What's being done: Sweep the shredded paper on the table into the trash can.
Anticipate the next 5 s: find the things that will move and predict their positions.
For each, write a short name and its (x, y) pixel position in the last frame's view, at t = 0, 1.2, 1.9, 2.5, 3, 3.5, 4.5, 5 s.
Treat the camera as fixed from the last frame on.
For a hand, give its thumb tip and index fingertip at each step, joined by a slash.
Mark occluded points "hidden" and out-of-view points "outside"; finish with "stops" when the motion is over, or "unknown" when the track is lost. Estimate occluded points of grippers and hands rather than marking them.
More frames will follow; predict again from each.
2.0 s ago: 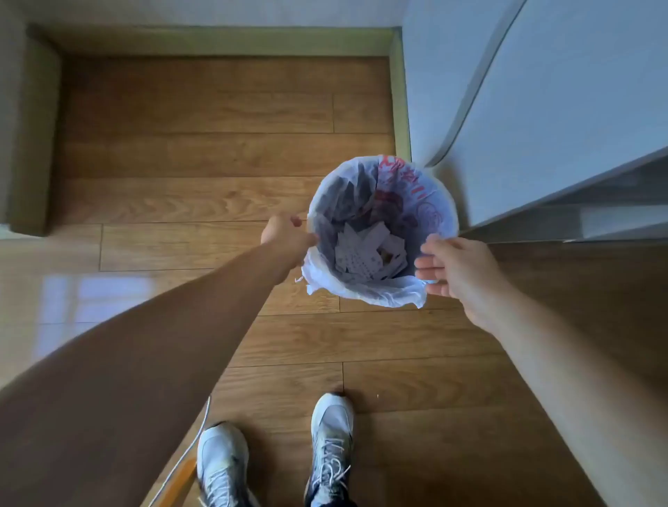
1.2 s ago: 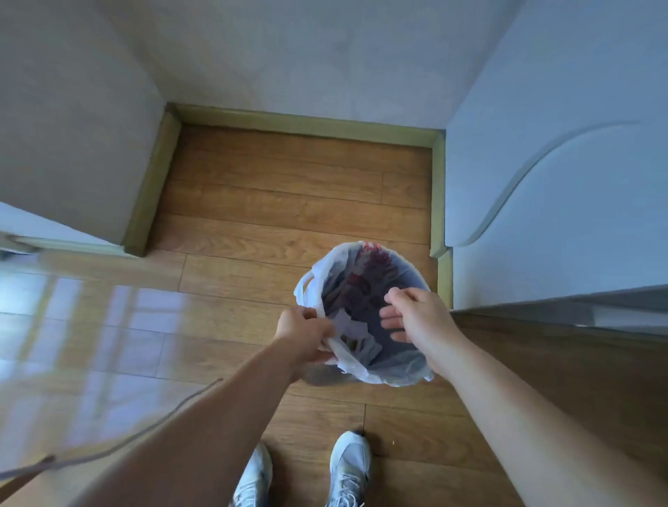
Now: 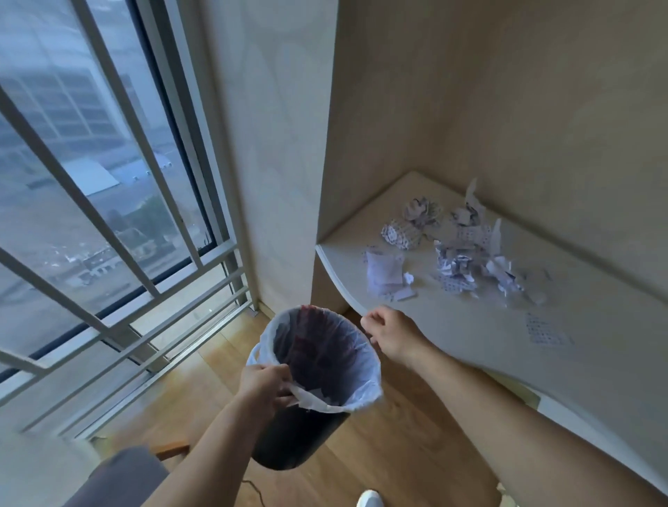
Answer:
black trash can with white liner: (311, 378) (355, 335) (358, 327) (347, 321) (358, 322) (356, 318) (353, 307) (351, 311)
flat white paper scraps: (386, 272) (352, 330) hidden hidden hidden hidden hidden hidden
small crumpled printed paper ball: (400, 234) (356, 292) hidden hidden hidden hidden hidden hidden
bunch of crumpled printed paper: (472, 270) (472, 270) (461, 267) (361, 290) hidden hidden hidden hidden
square printed paper scrap: (546, 330) (546, 330) (546, 330) (546, 330) (546, 330) (524, 317) (508, 323) (406, 283)
thin white paper scrap: (536, 285) (536, 285) (536, 285) (536, 285) (536, 285) (536, 285) (497, 275) (374, 271)
torn white paper sheet: hidden hidden hidden (533, 207) (533, 207) (533, 207) (533, 207) (484, 201)
left hand: (286, 384)/(278, 377) (319, 346)/(316, 343) (321, 336)/(319, 330) (312, 334)/(305, 332) (312, 335)/(309, 332) (310, 327)/(308, 322) stops
right hand: (363, 319)/(363, 325) (357, 309)/(361, 274) (467, 256)/(496, 245) (378, 296)/(377, 287) (414, 279)/(425, 252) (494, 321)/(508, 309) (486, 298)/(499, 283) (379, 318)/(377, 291)

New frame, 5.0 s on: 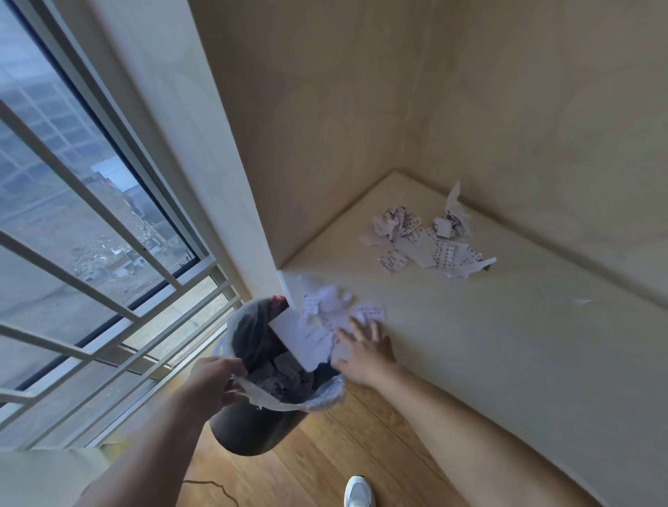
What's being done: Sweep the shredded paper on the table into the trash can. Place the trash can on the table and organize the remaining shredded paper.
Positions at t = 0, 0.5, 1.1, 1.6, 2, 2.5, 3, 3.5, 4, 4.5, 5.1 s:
black trash can with white liner: (273, 374) (261, 383) (272, 370) (274, 372) (271, 373) (274, 389) (281, 379) (286, 375) (280, 376) (271, 384) (243, 407)
crumpled printed paper ball: (396, 224) (396, 224) (396, 224) (386, 224) (349, 269) (285, 339) hidden hidden hidden hidden hidden
torn printed paper pieces with green scrap: (459, 258) (459, 258) (459, 258) (459, 258) (459, 258) (459, 258) (459, 258) (439, 261) (362, 296) (279, 399) hidden
left hand: (247, 376)/(246, 372) (226, 395)/(226, 389) (237, 380)/(237, 378) (237, 386)/(234, 381) (235, 390)/(232, 385) (242, 401)/(239, 395) (249, 394)/(248, 393) (256, 389)/(256, 387) (252, 386)/(251, 383) (247, 394)/(246, 392) (178, 437)/(179, 429)
right hand: (332, 359)/(336, 324) (303, 359)/(298, 330) (377, 282)/(381, 256) (379, 230)/(394, 202) (348, 275)/(340, 254) (285, 361)/(269, 335) (384, 274)/(387, 241) (424, 281)/(430, 258) (363, 330)/(357, 300) (297, 406)/(283, 376) (295, 376)/(300, 356)

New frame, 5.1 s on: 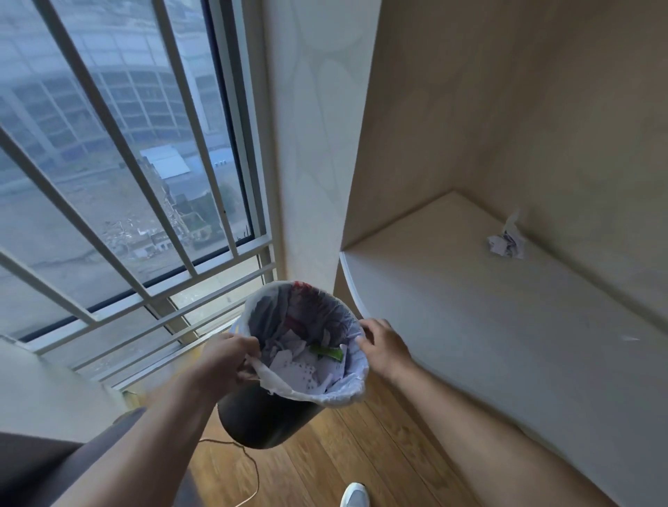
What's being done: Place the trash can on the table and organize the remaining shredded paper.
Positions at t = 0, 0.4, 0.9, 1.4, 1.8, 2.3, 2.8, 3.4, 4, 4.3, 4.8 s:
black trash can with white liner: (295, 361) (289, 318) (397, 256) (413, 228) (416, 223) stops
crumpled paper with pointed tip: (507, 240) (507, 240) (507, 240) (507, 240) (507, 240) (507, 240) (516, 224) (538, 275) (558, 349) (560, 348) (536, 327)
left hand: (258, 357)/(258, 351) (226, 312)/(221, 303) (360, 241)/(355, 233) (390, 208)/(385, 208) (499, 141)/(485, 126) (615, 232)/(607, 221) (537, 254)/(537, 231) (565, 292)/(565, 280) (562, 375)/(566, 354) (571, 365)/(572, 353) (536, 325)/(525, 317)
right hand: (356, 337)/(359, 323) (368, 300)/(363, 305) (494, 233)/(488, 236) (506, 195)/(499, 203) (559, 210)/(552, 215) (620, 265)/(614, 267) (582, 325)/(592, 310) (577, 331)/(583, 306) (565, 381)/(571, 349) (585, 385)/(590, 355) (534, 333)/(547, 322)

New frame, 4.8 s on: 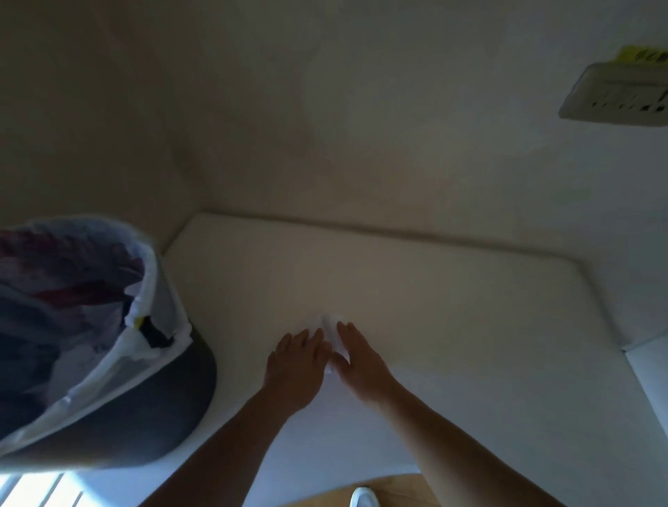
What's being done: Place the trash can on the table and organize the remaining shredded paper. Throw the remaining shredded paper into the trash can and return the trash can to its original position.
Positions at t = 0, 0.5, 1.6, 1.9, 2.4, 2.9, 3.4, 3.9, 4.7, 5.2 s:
black trash can with white liner: (94, 345) (94, 345) (129, 372) (21, 503) outside outside outside outside outside outside
crumpled paper with pointed tip: (328, 340) (272, 372) (272, 372) (272, 372) (272, 372) (258, 378) (242, 404) outside hidden hidden
left hand: (323, 342)/(318, 330) (287, 315)/(281, 302) outside outside outside outside outside outside outside outside
right hand: (329, 349)/(340, 319) (324, 334)/(330, 312) (87, 367)/(72, 356) outside outside/(91, 478) (259, 381)/(259, 353) (256, 410)/(241, 382) outside outside outside

